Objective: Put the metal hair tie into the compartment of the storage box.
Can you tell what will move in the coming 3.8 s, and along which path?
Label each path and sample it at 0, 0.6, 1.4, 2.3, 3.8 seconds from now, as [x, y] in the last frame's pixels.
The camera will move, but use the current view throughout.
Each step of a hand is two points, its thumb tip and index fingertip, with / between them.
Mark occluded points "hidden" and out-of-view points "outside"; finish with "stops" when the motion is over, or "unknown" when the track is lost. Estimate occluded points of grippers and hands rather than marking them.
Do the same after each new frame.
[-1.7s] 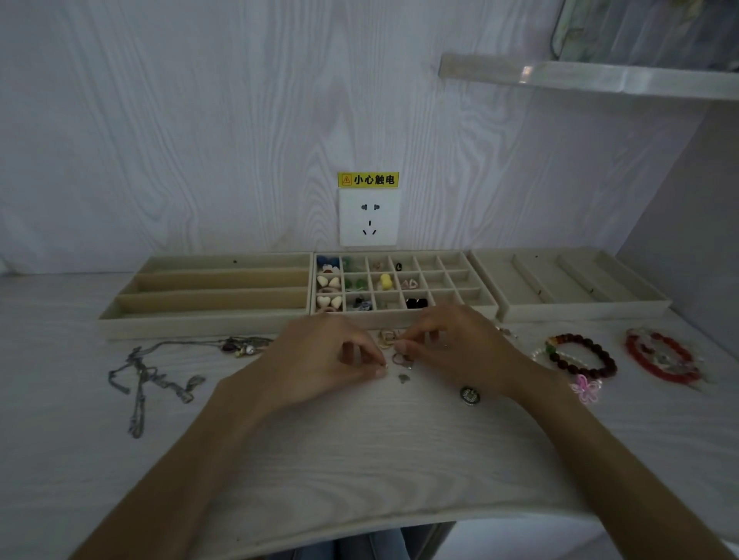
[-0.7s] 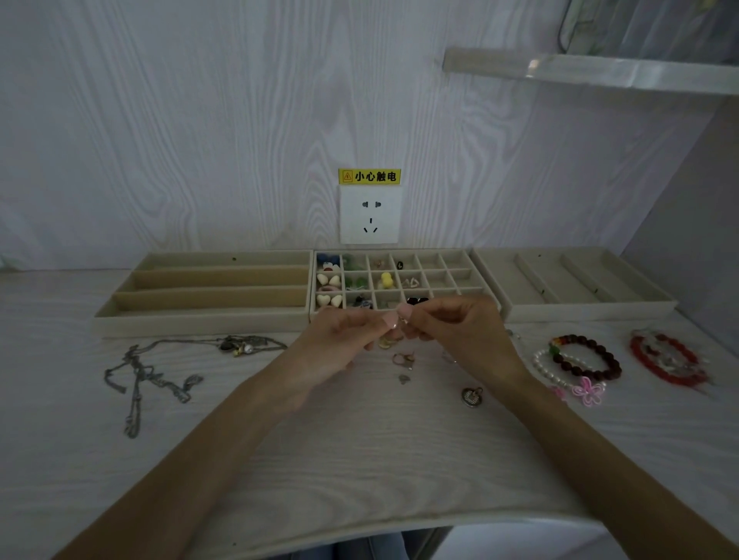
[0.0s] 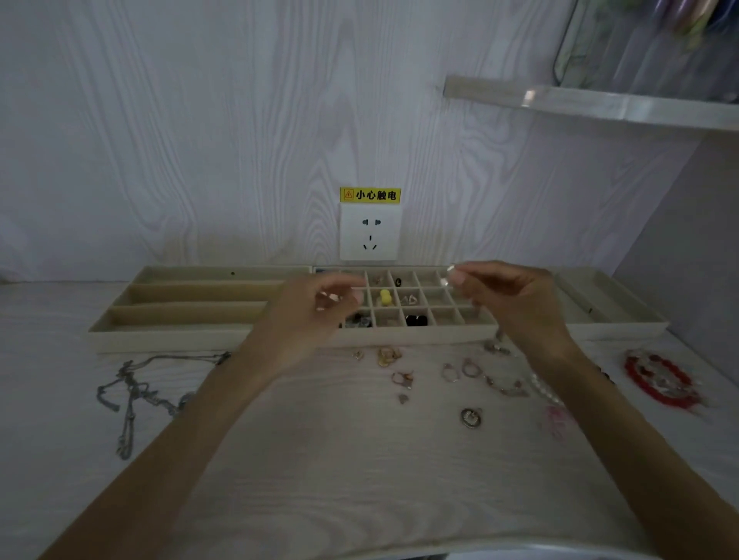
small pearl earring: [447, 277] [422, 278] hidden hidden hidden
gold ring: [387, 358] [387, 358] [387, 358] [387, 358] [409, 371]
left hand: [362, 292]/[374, 281] [309, 294]/[310, 294] [311, 285]/[315, 276] [314, 293]/[321, 282] [384, 346]/[367, 346]
right hand: [454, 277]/[453, 265] [424, 271]/[423, 267] [417, 276]/[413, 273] [418, 362]/[405, 354] [419, 356]/[405, 361]

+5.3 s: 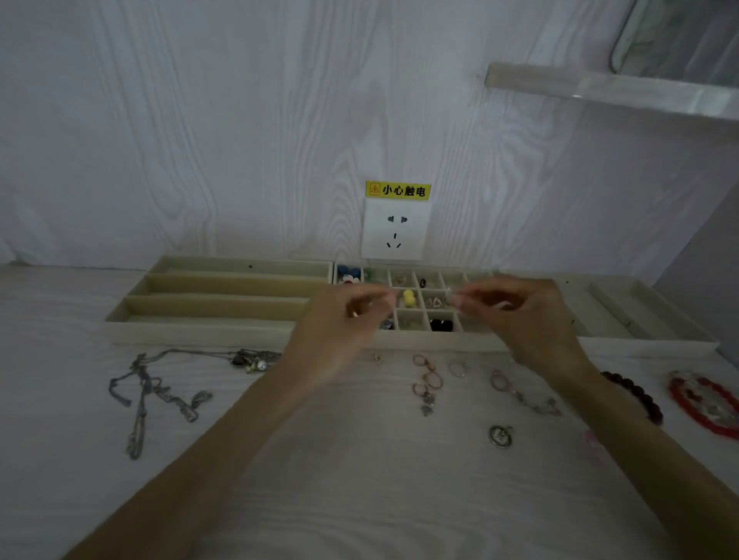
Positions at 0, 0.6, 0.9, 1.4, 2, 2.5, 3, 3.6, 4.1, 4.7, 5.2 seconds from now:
black heart earring: [451, 300] [429, 282] stops
gold ring: [432, 380] [432, 380] [432, 380] [432, 380] [432, 380] [432, 380] [432, 380] [432, 380] [432, 380] [429, 360] [455, 389]
left hand: [393, 294]/[402, 289] [322, 290]/[330, 277] [317, 284]/[330, 277] [297, 225]/[318, 222] [426, 269]/[433, 281] [422, 273]/[432, 277] [422, 275]/[428, 282] [408, 228]/[421, 225] [402, 339]/[408, 337] [416, 341]/[434, 346] [372, 342]/[384, 339]
right hand: [452, 302]/[451, 292] [425, 280]/[426, 277] [426, 279]/[427, 274] [448, 269]/[438, 263] [469, 270]/[431, 280] [454, 279]/[424, 283] [452, 280]/[420, 284] [490, 257]/[459, 260] [447, 362]/[427, 359] [429, 363]/[424, 351] [452, 387]/[452, 381]

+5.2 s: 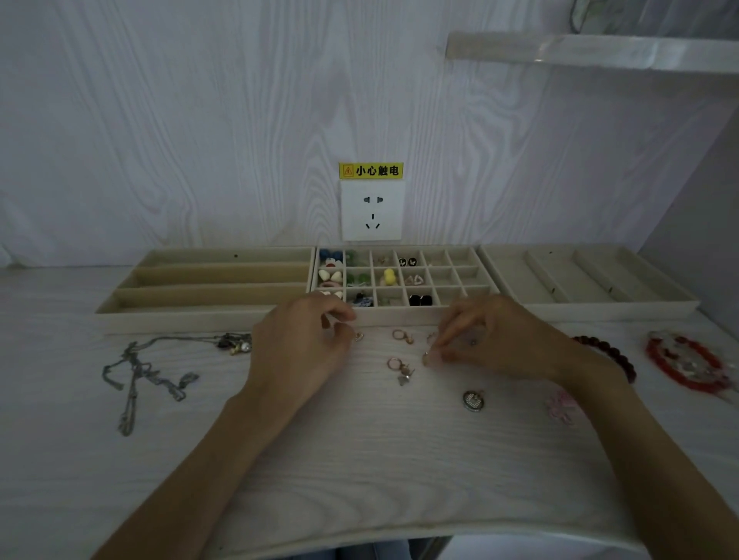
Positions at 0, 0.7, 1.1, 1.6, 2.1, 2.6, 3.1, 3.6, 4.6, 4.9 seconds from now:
rose-gold hoop earring: [402, 336] [400, 327] [402, 321] [410, 309] [454, 257] [448, 271] [439, 280] [439, 278] hidden hidden
small gold stud earring: [358, 337] [358, 337] [358, 337] [358, 337] [358, 337] [358, 337] [358, 337] [358, 337] [384, 292] [385, 297]
left hand: [349, 319]/[360, 315] [404, 339]/[417, 305] [409, 327]/[419, 315] [414, 315]/[428, 297] [334, 285]/[341, 280] [324, 285]/[329, 279] [316, 285]/[318, 281] [319, 290]/[319, 290] [380, 288]/[387, 294] [383, 290]/[387, 298]
right hand: [426, 356]/[426, 351] [401, 315]/[397, 316] [403, 309]/[395, 317] [408, 299]/[407, 298] [451, 254]/[453, 254] [442, 269]/[445, 266] [434, 272]/[433, 269] [430, 269]/[433, 265] [388, 303]/[379, 278] [378, 306]/[374, 278]

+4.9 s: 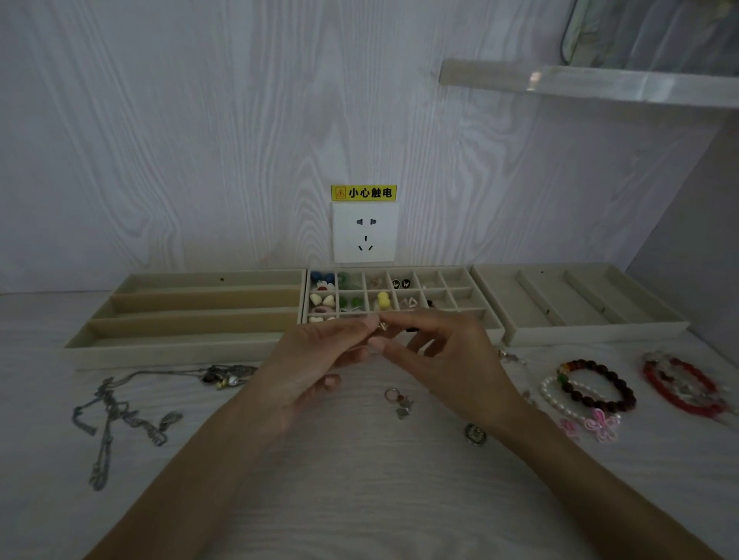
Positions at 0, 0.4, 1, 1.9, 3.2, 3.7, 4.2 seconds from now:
small gold stud earring: [382, 326] [381, 334] [386, 338] [482, 257] [460, 300] [464, 306] [464, 306]
silver ring: [476, 434] [476, 434] [476, 434] [476, 434] [476, 434] [476, 434] [456, 409]
small gold stud earring: [478, 433] [478, 433] [478, 433] [478, 433] [478, 433] [478, 433] [460, 409]
left hand: [381, 321]/[384, 327] [385, 315]/[388, 332] [375, 319]/[393, 338] [343, 312]/[355, 290] [325, 318]/[319, 299] [423, 422]/[429, 392] [424, 424]/[429, 390]
right hand: [376, 338]/[371, 308] [385, 335]/[379, 317] [392, 337]/[381, 327] [484, 252]/[480, 250] [456, 295]/[458, 295] [471, 408]/[460, 398] [453, 404]/[442, 396]

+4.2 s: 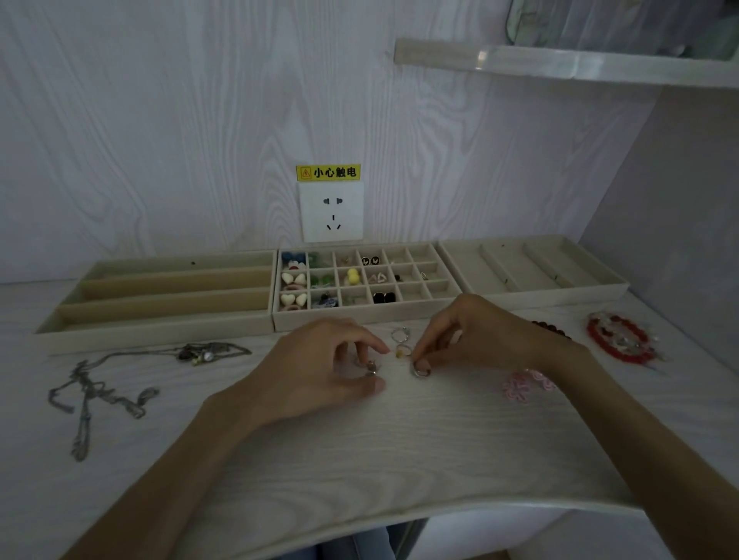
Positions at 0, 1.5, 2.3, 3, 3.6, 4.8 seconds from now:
silver ring: [420, 369] [358, 324] [351, 333] [345, 341] stops
small gold stud earring: [423, 368] [358, 315] [363, 307] [406, 256] [434, 264] [431, 270]
left hand: [389, 383]/[394, 353] [357, 319]/[359, 303] [359, 326]/[367, 295] [411, 260]/[413, 256] [396, 252]/[422, 243] [415, 262]/[437, 258]
right hand: [416, 364]/[406, 358] [361, 328]/[381, 316] [373, 309]/[393, 300] [409, 248]/[404, 248] [431, 260]/[432, 263] [459, 254]/[430, 268]

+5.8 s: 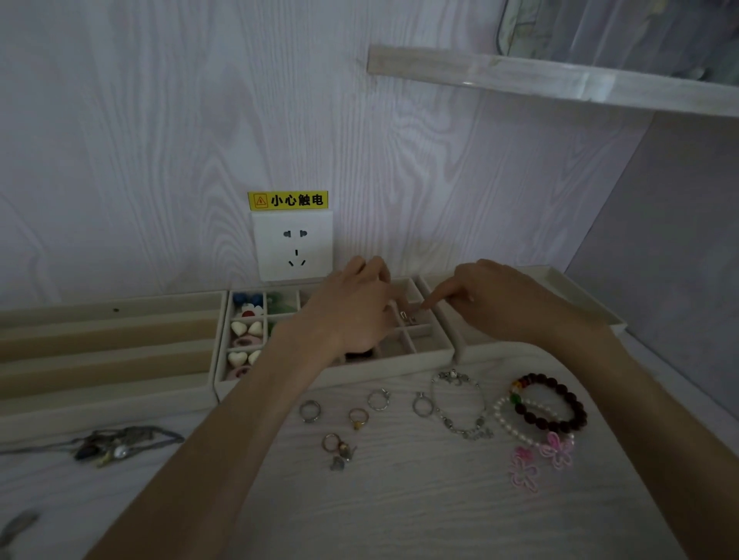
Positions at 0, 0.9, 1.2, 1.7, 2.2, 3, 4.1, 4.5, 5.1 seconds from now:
small pearl earring: [346, 454] [342, 445] [344, 375] [354, 371] [344, 382] [397, 284] [398, 291] hidden hidden
left hand: [393, 299]/[412, 293] [328, 360]/[342, 376] [334, 365]/[351, 373] [356, 383]/[368, 375] [342, 388]/[355, 384] [293, 315]/[309, 296] [221, 331]/[216, 307] [225, 334]/[219, 318] [319, 379]/[326, 372]
right hand: [446, 287]/[413, 300] [342, 446]/[332, 436] [357, 409]/[344, 378] [368, 378]/[372, 357] [351, 389]/[343, 363] [391, 287]/[393, 280] [397, 290]/[412, 290] [393, 276]/[405, 269] [335, 463]/[321, 450]

